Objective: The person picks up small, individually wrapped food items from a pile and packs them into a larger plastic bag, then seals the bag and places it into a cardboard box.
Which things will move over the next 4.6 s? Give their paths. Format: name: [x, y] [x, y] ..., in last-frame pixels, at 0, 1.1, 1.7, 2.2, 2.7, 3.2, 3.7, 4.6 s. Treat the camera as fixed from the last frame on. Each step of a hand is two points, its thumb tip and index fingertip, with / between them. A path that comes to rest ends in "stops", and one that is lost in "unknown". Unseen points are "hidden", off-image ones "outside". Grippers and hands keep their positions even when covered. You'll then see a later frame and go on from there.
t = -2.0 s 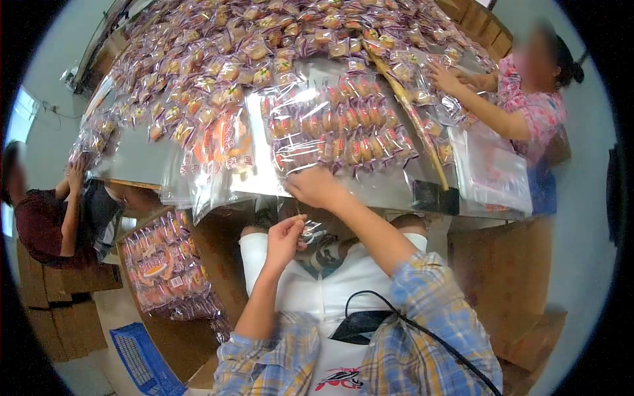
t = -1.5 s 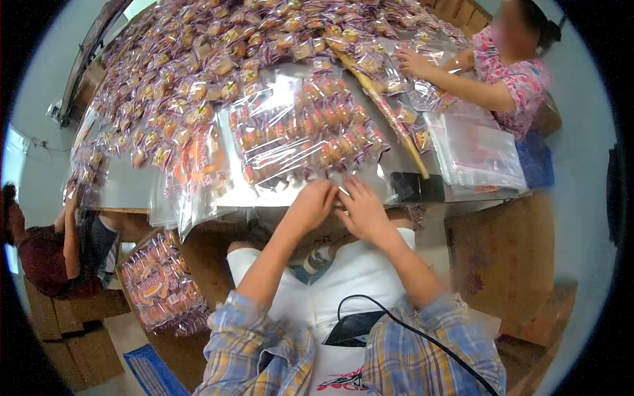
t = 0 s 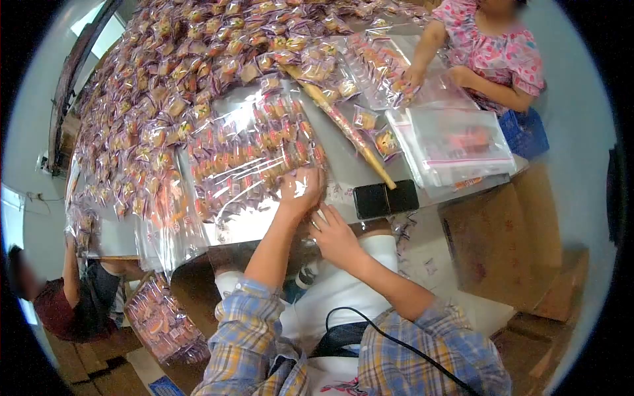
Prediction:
large clear bag filled with wrapped cakes: [256, 158] [245, 155] [245, 147] [241, 146] [239, 145] [239, 144] [238, 143] [243, 142]
left hand: [316, 183]/[314, 178] [261, 211]/[247, 191] [249, 188]/[239, 168] [262, 207]/[255, 197] [261, 207]/[245, 192] [249, 199]/[238, 181] [238, 193]/[224, 172] [252, 177]/[237, 156]
right hand: [317, 237]/[310, 222] [271, 202]/[264, 180] [270, 177]/[255, 155] [271, 174]/[259, 154] [251, 174]/[238, 160] [252, 173]/[238, 152] [275, 179]/[255, 151] [268, 157]/[258, 140]

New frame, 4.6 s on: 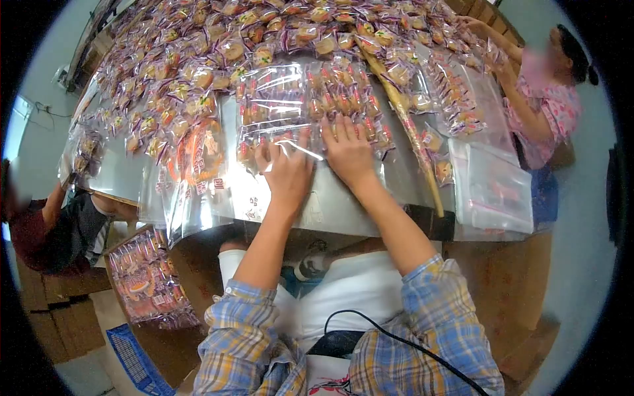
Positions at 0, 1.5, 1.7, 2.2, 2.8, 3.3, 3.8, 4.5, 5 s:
large clear bag filled with wrapped cakes: [311, 117] [315, 125] [317, 130] [316, 134] [300, 161] [306, 180] [304, 211] [310, 194] [310, 186]
left hand: [308, 157]/[303, 130] [329, 175]/[324, 149] [302, 217]/[301, 203] [250, 235]/[253, 232] [231, 275]/[236, 263] [244, 274]/[249, 269] [217, 236]/[226, 225] [223, 198]/[228, 210] [223, 185]/[229, 201]
right hand: [331, 142]/[326, 120] [337, 226]/[346, 199] [343, 232]/[352, 205] [272, 201]/[278, 192] [342, 265]/[341, 243] [397, 262]/[391, 253] [401, 220]/[397, 222] [391, 180]/[395, 191] [389, 166]/[387, 176]

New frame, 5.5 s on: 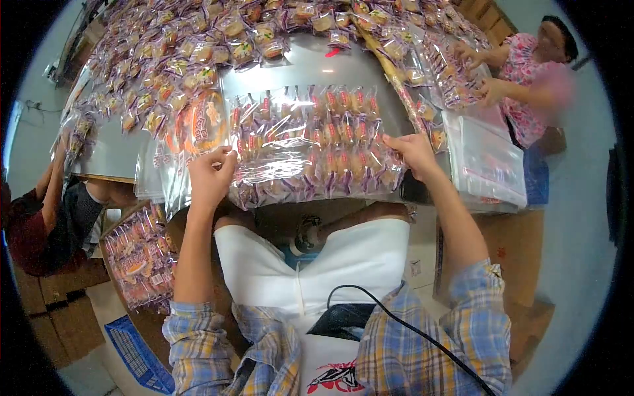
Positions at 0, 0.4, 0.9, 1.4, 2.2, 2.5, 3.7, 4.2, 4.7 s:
large clear bag filled with wrapped cakes: [314, 147] [313, 145] [308, 145] [308, 146] [311, 143] [306, 142] [307, 140] [315, 161] [300, 251]
left hand: [232, 154]/[229, 165] [236, 158]/[228, 163] [237, 162]/[221, 166] [235, 161]/[228, 159] [293, 143]/[251, 169] [291, 140]/[241, 161] [241, 161]/[232, 159] [237, 174]/[196, 144] [237, 247]/[221, 230]
right hand: [383, 137]/[387, 152] [384, 138]/[391, 154] [392, 148]/[386, 149] [391, 150]/[384, 145] [390, 145]/[395, 144] [349, 138]/[387, 129] [377, 153]/[399, 139] [406, 136]/[441, 100] [357, 214]/[372, 177]

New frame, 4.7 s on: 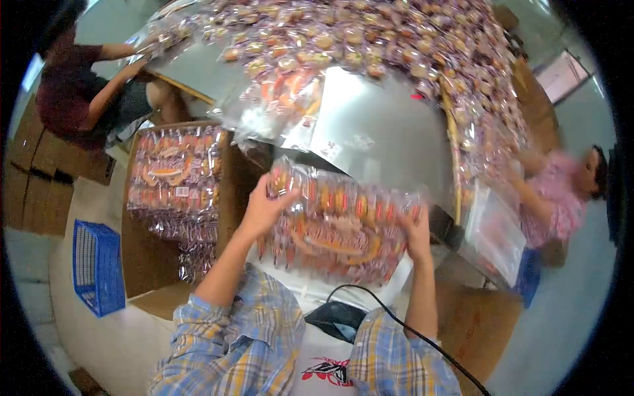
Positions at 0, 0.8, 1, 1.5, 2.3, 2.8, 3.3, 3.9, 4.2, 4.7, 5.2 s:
large clear bag filled with wrapped cakes: [339, 226] [264, 219] [253, 208] [172, 167] [167, 164] stops
empty clear plastic bag with orange logo: [282, 101] [282, 101] [282, 101] [282, 101] [282, 101] [282, 101] [282, 101] [282, 101] [282, 101] [285, 99] [293, 95]
left hand: [296, 193]/[283, 176] [218, 274]/[198, 234] [212, 277]/[195, 244] [141, 205]/[141, 203] [174, 205]/[179, 216] [177, 227]/[170, 244] [181, 225]/[177, 224] [249, 163]/[238, 144] [261, 111]/[256, 114] [248, 102]/[241, 104] [254, 94]/[255, 97]
right hand: [397, 215]/[413, 197] [368, 183]/[352, 171] [348, 162]/[331, 160] [193, 139]/[206, 114] [192, 197]/[179, 163] [337, 146]/[347, 123] [341, 162]/[347, 144] [381, 150]/[384, 143] [385, 150]/[383, 148] [386, 149]/[383, 147] [303, 142]/[312, 111]

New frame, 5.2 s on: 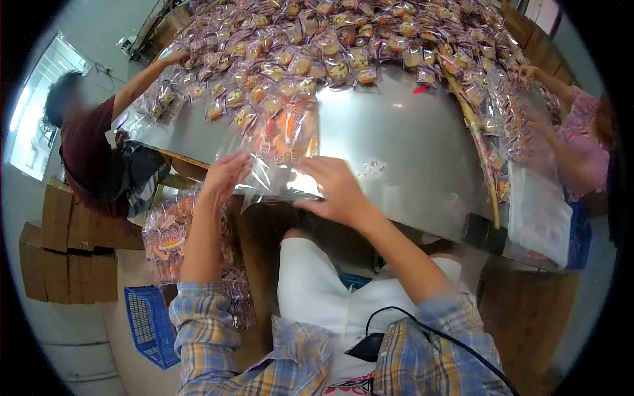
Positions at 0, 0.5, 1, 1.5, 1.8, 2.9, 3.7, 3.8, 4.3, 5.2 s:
empty clear plastic bag with orange logo: [279, 147] [280, 145] [363, 114] [394, 154] [394, 154] [392, 156] [394, 162] [394, 159] [391, 153] [390, 151]
left hand: [243, 155]/[247, 154] [281, 181]/[272, 158] [257, 170]/[248, 149] [331, 197]/[336, 167] [374, 233]/[376, 205] [386, 204]/[387, 179] [387, 217]/[359, 181] [384, 216]/[361, 183] [390, 207]/[391, 189] [407, 207]/[405, 180]
right hand: [301, 201]/[299, 166] [297, 150]/[301, 150] [451, 70]/[450, 68] [476, 167]/[491, 153] [426, 171]/[426, 146] [412, 128]/[416, 108] [394, 176]/[395, 148] [393, 170]/[396, 143] [409, 137]/[408, 131] [342, 96]/[335, 61]

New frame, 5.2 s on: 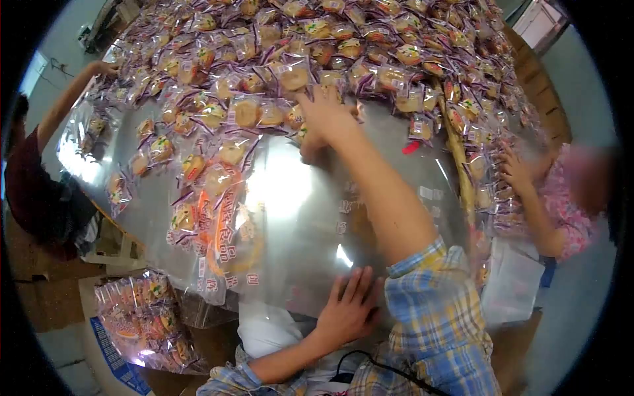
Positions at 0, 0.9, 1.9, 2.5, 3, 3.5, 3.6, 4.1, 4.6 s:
empty clear plastic bag with orange logo: [357, 233] [357, 233] [357, 233] [357, 233] [357, 233] [357, 233] [357, 233] [377, 244] [370, 267]
handful of small purple-edged wrapped cakes: [305, 117] [324, 98] [320, 94] [316, 93] [359, 57] [372, 50] [369, 49] [480, 169] [491, 298]
left hand: [374, 312]/[375, 282] [373, 313]/[376, 284] [378, 315]/[373, 283] [380, 314]/[375, 286] [378, 316]/[381, 286] [348, 309]/[357, 289] [327, 293]/[335, 271] [333, 293]/[333, 291] [355, 319]/[348, 315]
right hand: [304, 158]/[299, 97] [333, 120]/[309, 64] [302, 98]/[322, 76] [300, 93]/[325, 66] [335, 40]/[352, 48] [364, 49]/[372, 30] [355, 41]/[376, 26] [500, 165]/[479, 153] [494, 307]/[493, 278]

